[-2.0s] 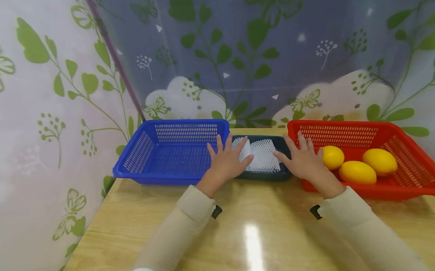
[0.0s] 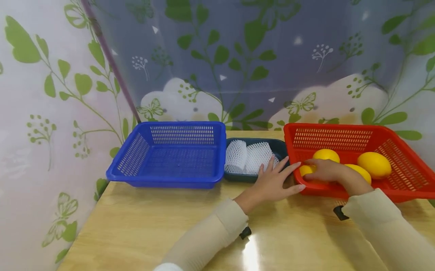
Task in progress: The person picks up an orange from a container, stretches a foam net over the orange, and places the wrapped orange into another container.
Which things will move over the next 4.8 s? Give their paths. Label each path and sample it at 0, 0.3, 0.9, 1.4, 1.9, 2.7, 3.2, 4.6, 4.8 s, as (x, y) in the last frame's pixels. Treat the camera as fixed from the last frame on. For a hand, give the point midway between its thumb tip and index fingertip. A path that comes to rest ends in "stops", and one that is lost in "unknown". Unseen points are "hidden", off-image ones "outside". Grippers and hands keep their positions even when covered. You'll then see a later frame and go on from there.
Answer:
round orange: (311, 172) (310, 172) (313, 171) (316, 164) (314, 158) (284, 166) (266, 176) (256, 197) (256, 198)

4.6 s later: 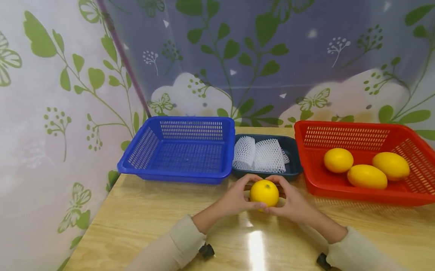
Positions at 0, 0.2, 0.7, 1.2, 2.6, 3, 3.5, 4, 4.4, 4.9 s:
white foam net sleeve: (269, 156) (269, 156) (269, 156) (269, 156) (266, 152) (266, 147) (267, 151) (276, 161) (275, 168) (272, 176)
left hand: (262, 189) (262, 190) (261, 191) (264, 193) (263, 192) (263, 193) (263, 193) (258, 180) (254, 152) (257, 157)
right hand: (263, 190) (262, 192) (261, 193) (268, 190) (267, 158) (270, 152) (278, 154) (287, 164) (283, 174) (278, 178)

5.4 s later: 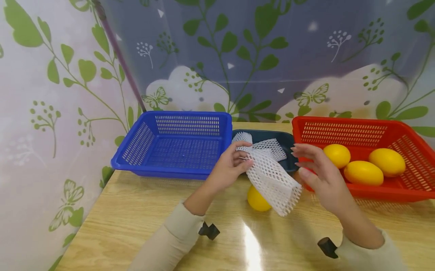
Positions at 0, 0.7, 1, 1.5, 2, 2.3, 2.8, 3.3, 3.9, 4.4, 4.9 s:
white foam net sleeve: (272, 181) (269, 186) (267, 187) (282, 176) (270, 182) (266, 187) (265, 190) (264, 191) (263, 193) (263, 197) (264, 192)
left hand: (250, 152) (253, 162) (254, 164) (255, 167) (253, 181) (249, 185) stops
right hand: (288, 156) (270, 161) (274, 165) unknown

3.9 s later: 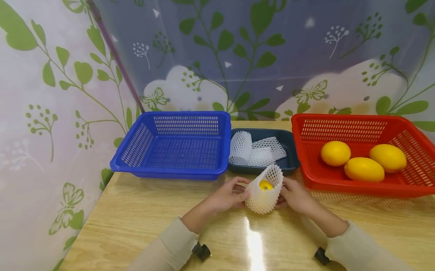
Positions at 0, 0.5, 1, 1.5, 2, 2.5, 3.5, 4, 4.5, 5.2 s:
round orange: (263, 196) (263, 196) (263, 190) (265, 173) (262, 159) (262, 154) (264, 152) (262, 153) (261, 152) (263, 158)
white foam net sleeve: (264, 191) (264, 196) (264, 190) (267, 168) (266, 152) (264, 147) (265, 149) (265, 149) (263, 148) (264, 157)
left hand: (249, 186) (248, 188) (248, 185) (249, 167) (248, 149) (247, 145) (245, 146) (247, 145) (246, 144) (246, 151)
right hand: (270, 180) (270, 186) (270, 179) (269, 158) (269, 143) (268, 144) (270, 141) (271, 141) (271, 141) (271, 145)

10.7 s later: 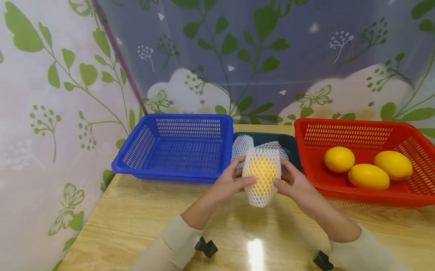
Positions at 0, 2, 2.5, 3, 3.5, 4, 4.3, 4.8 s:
round orange: (261, 175) (268, 189) (266, 185) (263, 185) (260, 179) (226, 153) (198, 140) (170, 132)
white foam net sleeve: (261, 177) (268, 190) (266, 186) (263, 187) (261, 181) (225, 154) (197, 140) (169, 132)
left hand: (252, 165) (263, 176) (262, 174) (258, 176) (256, 172) (220, 145) (196, 133) (171, 128)
right hand: (269, 165) (271, 174) (269, 173) (266, 174) (262, 169) (246, 147) (228, 150) (212, 153)

